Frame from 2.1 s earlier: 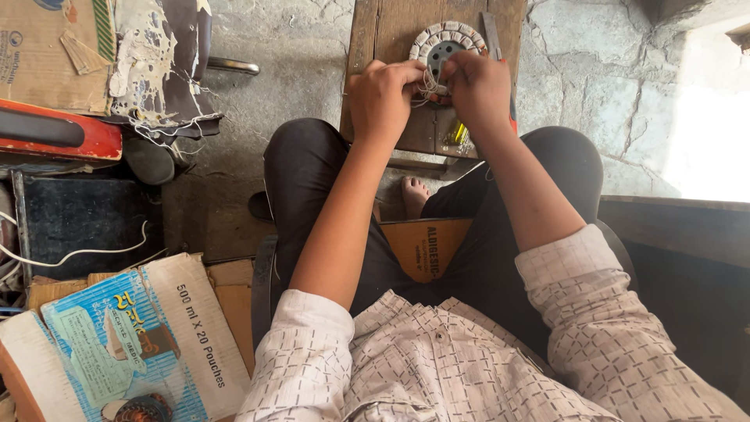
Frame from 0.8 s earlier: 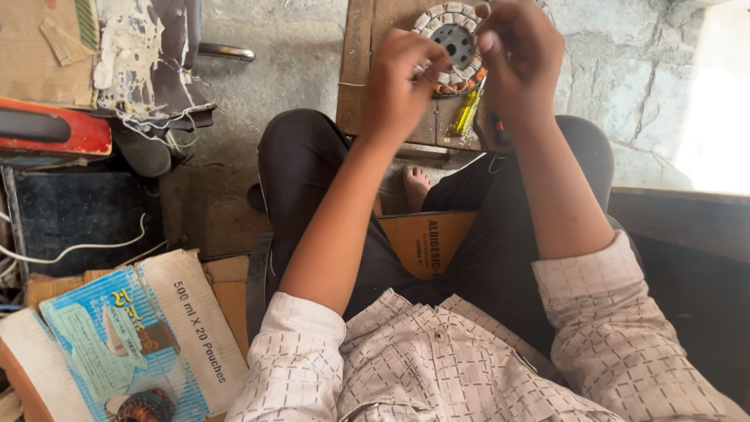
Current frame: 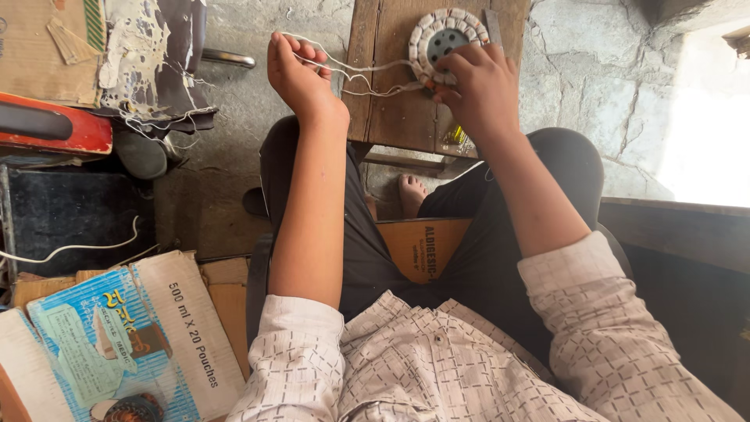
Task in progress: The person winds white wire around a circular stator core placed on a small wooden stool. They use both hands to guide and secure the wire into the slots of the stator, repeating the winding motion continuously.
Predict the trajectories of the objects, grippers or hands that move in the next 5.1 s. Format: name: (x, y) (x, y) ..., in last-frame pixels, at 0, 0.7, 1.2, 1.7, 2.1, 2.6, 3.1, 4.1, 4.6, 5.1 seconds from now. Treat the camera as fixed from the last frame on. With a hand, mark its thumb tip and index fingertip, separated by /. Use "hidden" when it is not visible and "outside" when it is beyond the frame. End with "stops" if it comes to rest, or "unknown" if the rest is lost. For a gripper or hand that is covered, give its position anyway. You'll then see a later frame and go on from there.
white winding string: (357, 73) (375, 84) (377, 79) (359, 55) (444, 60) (383, 85) (358, 54) (368, 93) (334, 104) (366, 72)
left hand: (276, 39)/(296, 53) (330, 27)/(261, 15) (326, 27)/(254, 12) (237, 35)/(253, 31) (435, 72)/(427, 59) (315, 28)/(248, 10) (227, 37)/(242, 42) (285, 22)/(200, 21) (397, 75)/(403, 75) (272, 45)/(250, 32)
right hand: (436, 97)/(440, 65) (428, 74)/(435, 73) (472, 47)/(471, 57) (448, 72)/(454, 66) (452, 61)/(461, 58) (451, 65)/(454, 62) (447, 69)/(454, 65) (430, 89)/(431, 84) (431, 79)/(437, 79) (428, 78)/(430, 73)

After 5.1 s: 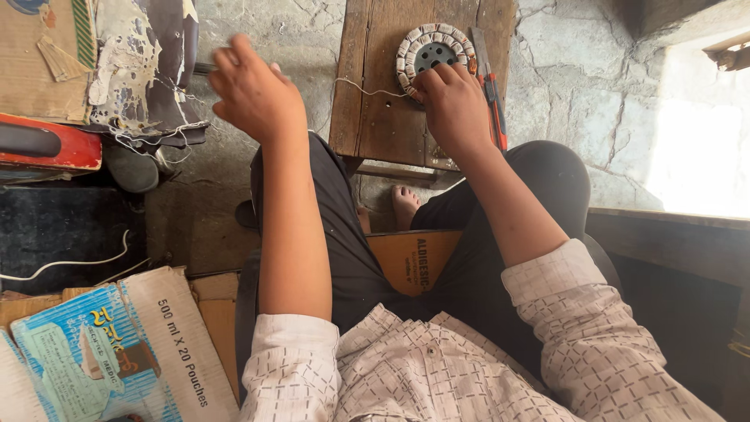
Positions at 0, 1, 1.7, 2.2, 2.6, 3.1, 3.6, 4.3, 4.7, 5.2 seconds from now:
white winding string: (357, 87) (404, 90) (412, 95) (415, 95) (420, 82) (419, 89) (423, 84) (437, 76) (469, 87) (489, 96)
left hand: (263, 60)/(242, 48) (403, 96)/(399, 82) (412, 96)/(409, 89) (416, 105)/(410, 92) (419, 94)/(412, 91) (415, 88)/(407, 86) (415, 91)/(413, 83) (413, 59)/(404, 65) (431, 74)/(424, 60) (430, 99)/(421, 90)
right hand: (418, 92)/(420, 87) (424, 93)/(422, 92) (422, 103)/(422, 89) (422, 93)/(428, 88) (429, 89)/(432, 75) (431, 103)/(435, 101) (440, 81)/(449, 67) (464, 76)/(469, 86) (507, 75)/(507, 89) (663, 93)/(620, 98)

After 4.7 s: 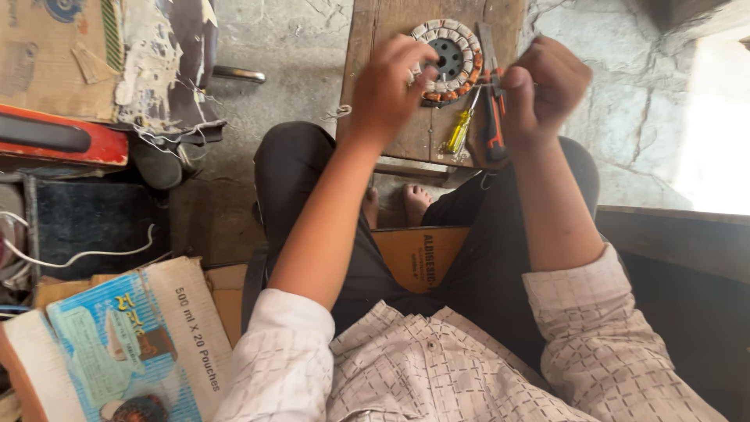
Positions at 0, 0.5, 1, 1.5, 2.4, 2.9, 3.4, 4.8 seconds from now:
white winding string: (475, 82) (498, 91) (487, 91) (461, 90) (413, 87) (395, 96) (400, 81) (456, 71)
left hand: (437, 70)/(431, 57) (438, 96)/(429, 87) (391, 103)/(390, 90) (258, 84)/(260, 90) (318, 45)/(313, 51) (336, 58)/(331, 65) (339, 46)/(331, 61) (311, 23)/(307, 39)
right hand: (511, 68)/(514, 83) (677, 84)/(634, 91) (741, 59)/(685, 80) (713, 33)/(653, 58) (579, 13)/(569, 26) (569, 11)/(572, 28) (599, 40)/outside outside

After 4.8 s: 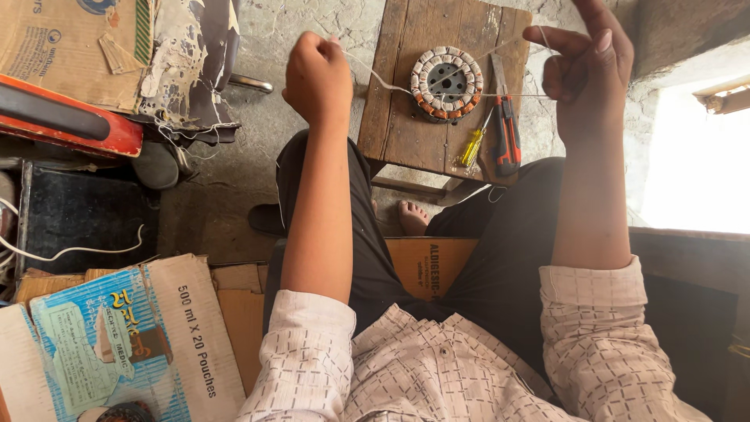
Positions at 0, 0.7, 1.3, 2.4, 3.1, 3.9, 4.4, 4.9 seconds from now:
white winding string: (469, 94) (521, 103) (545, 103) (493, 156) (472, 80) (472, 81) (457, 84) (474, 82)
left hand: (332, 40)/(327, 54) (459, 69)/(447, 75) (459, 89)/(443, 87) (429, 58)/(412, 62) (413, 72)/(406, 73) (387, 51)/(382, 61) (391, 47)/(385, 58) (396, 44)/(390, 52)
right hand: (609, 40)/outside (720, 12)/(595, 2) (690, 104)/(681, 66) (669, 70)/(727, 29) (436, 121)/(445, 115) (424, 105)/(436, 109) (491, 77)/(484, 88) (712, 92)/(735, 78)

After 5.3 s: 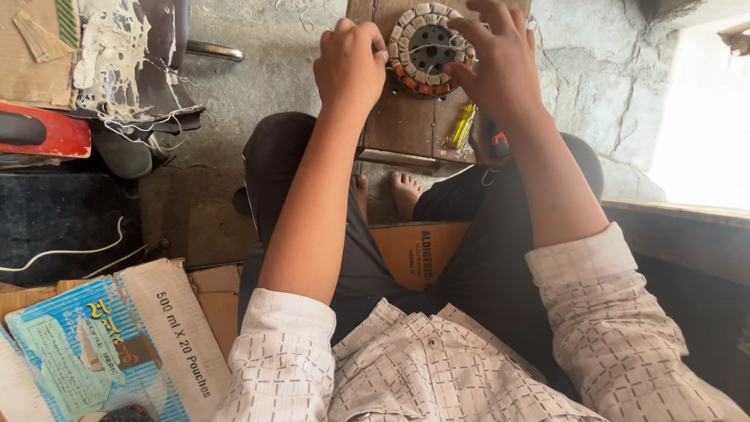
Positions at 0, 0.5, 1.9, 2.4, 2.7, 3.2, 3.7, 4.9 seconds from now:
white winding string: (436, 48) (490, 29) (392, 166) (483, 61) (407, 86) (420, 226) (406, 118) (390, 155)
left hand: (384, 50)/(375, 43) (386, 34)/(374, 44) (433, 90)/(396, 93) (400, 89)/(382, 79) (392, 82)/(378, 73) (401, 110)/(389, 99) (429, 69)/(414, 67) (421, 49)/(407, 52)
right hand: (450, 72)/(452, 26) (424, 104)/(429, 66) (402, 340)/(377, 278) (562, 233)/(560, 205) (577, 217)/(577, 170) (498, 354)/(432, 305) (448, 180)/(432, 181) (503, 334)/(500, 332)

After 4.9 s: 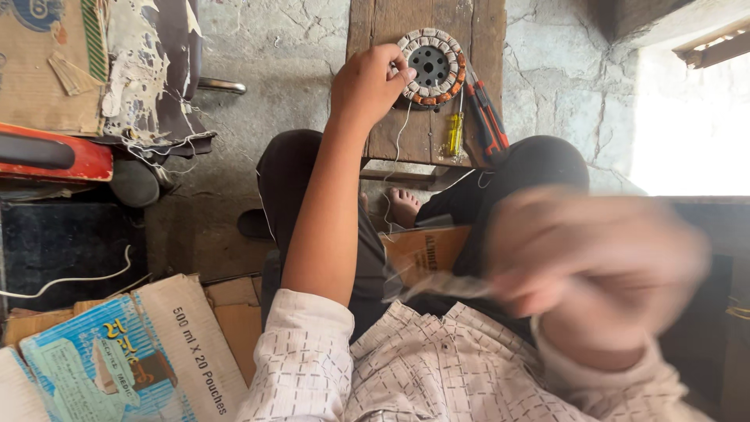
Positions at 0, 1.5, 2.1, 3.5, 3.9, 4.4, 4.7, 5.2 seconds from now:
white winding string: (396, 158) (394, 134) (391, 147) (394, 129) (396, 129) (400, 127) stops
left hand: (414, 71)/(401, 74) (401, 115)/(387, 105) (395, 92)/(394, 99) (398, 99)/(391, 98) (400, 100)/(403, 92) (399, 92)/(395, 88) (403, 82)/(401, 98) (391, 46)/(375, 97)
right hand: (518, 280)/(514, 281) (415, 104)/(411, 93) (416, 96)/(412, 85) (406, 103)/(408, 95) (409, 101)/(416, 99) (408, 94)/(408, 81) (405, 98)/(411, 87) (441, 84)/(437, 113)

